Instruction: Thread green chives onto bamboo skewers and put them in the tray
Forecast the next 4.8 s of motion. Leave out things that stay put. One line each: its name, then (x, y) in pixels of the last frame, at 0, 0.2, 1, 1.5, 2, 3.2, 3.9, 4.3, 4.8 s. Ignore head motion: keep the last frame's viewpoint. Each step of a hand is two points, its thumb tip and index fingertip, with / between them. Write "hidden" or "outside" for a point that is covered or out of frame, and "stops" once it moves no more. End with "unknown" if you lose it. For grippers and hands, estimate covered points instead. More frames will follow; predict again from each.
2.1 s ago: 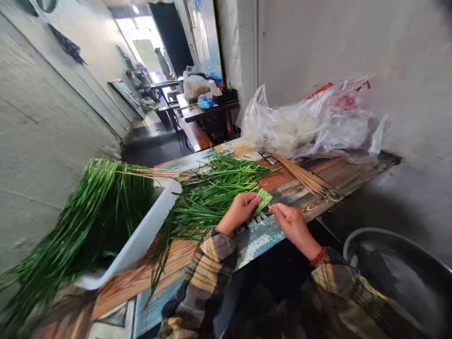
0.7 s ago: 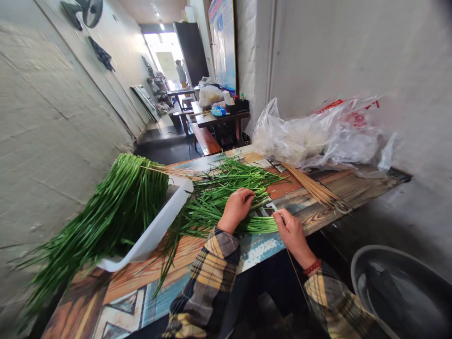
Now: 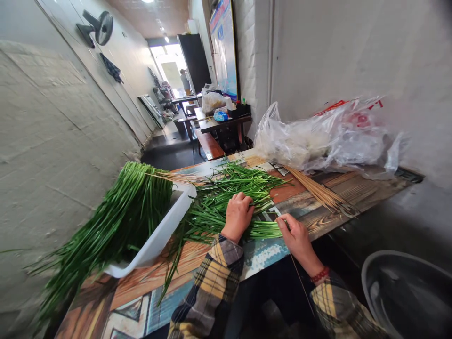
row of green chives: (262, 230) (262, 229) (263, 228) (262, 227) (265, 226) (267, 223) (270, 225) stops
left hand: (252, 207)/(252, 205) (254, 211)/(253, 209) (260, 205)/(261, 205) (262, 211)/(268, 210) (266, 214)/(270, 219) (266, 206)/(267, 208) (273, 210)/(275, 211) stops
right hand: (278, 220)/(276, 224) (278, 220)/(276, 224) (278, 218)/(276, 223) (273, 215)/(270, 217) (276, 213)/(273, 214) stops

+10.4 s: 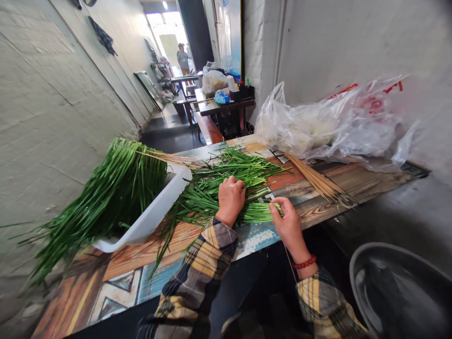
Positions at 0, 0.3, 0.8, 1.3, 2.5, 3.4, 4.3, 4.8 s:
left hand: (244, 189)/(244, 189) (251, 194)/(255, 193) (260, 198)/(264, 198) (264, 197)/(266, 201) (262, 199)/(267, 200) (260, 195)/(266, 197) (249, 189)/(249, 193) (264, 197)/(267, 199)

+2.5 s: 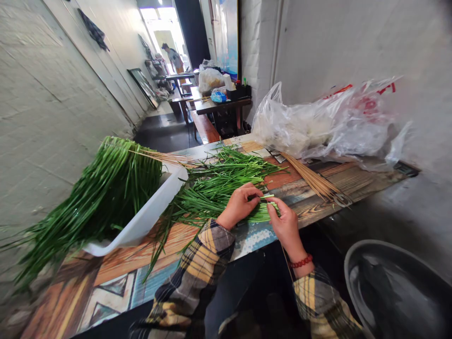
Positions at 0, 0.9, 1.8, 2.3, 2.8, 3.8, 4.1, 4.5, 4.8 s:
left hand: (259, 198)/(264, 200) (257, 195)/(263, 197) (246, 189)/(246, 193) (261, 197)/(264, 199) (261, 197)/(263, 201) (262, 198)/(265, 202) stops

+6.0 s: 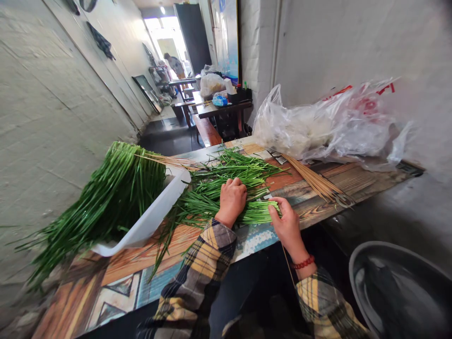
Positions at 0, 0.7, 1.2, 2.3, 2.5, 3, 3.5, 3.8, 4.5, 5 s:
left hand: (246, 193)/(245, 196) (245, 191)/(246, 189) (249, 192)/(252, 192) (261, 198)/(265, 202) (261, 198)/(268, 200) (261, 199)/(268, 201) (261, 200)/(268, 201) (262, 201)/(267, 202) (247, 189)/(254, 189) (250, 195)/(251, 193)

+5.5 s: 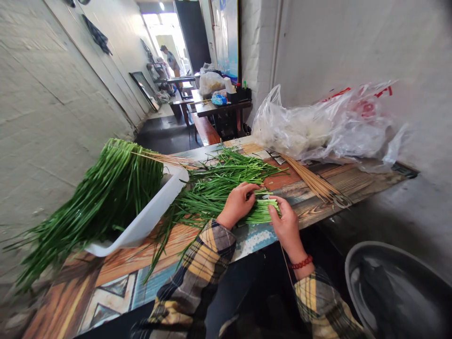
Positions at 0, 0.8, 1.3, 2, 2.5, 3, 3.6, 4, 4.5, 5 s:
thin bamboo skewer: (281, 246) (281, 247) (282, 247) (282, 247) (281, 246) (282, 247) (283, 245) (277, 226) stops
left hand: (253, 196)/(260, 191) (260, 198)/(267, 198) (260, 198)/(266, 201) (260, 200)/(266, 201) (260, 201)/(266, 204) (268, 203)/(268, 207) (265, 198)/(260, 207) (266, 199)/(259, 209) (267, 200)/(255, 209) (266, 199)/(254, 209)
right hand: (271, 206)/(269, 198) (270, 206)/(268, 200) (270, 205)/(269, 201) (270, 206)/(268, 201) (271, 207)/(271, 198) (270, 207)/(270, 199) (280, 228)/(275, 225) (277, 228)/(269, 230) (277, 224)/(269, 226) (278, 223)/(269, 225)

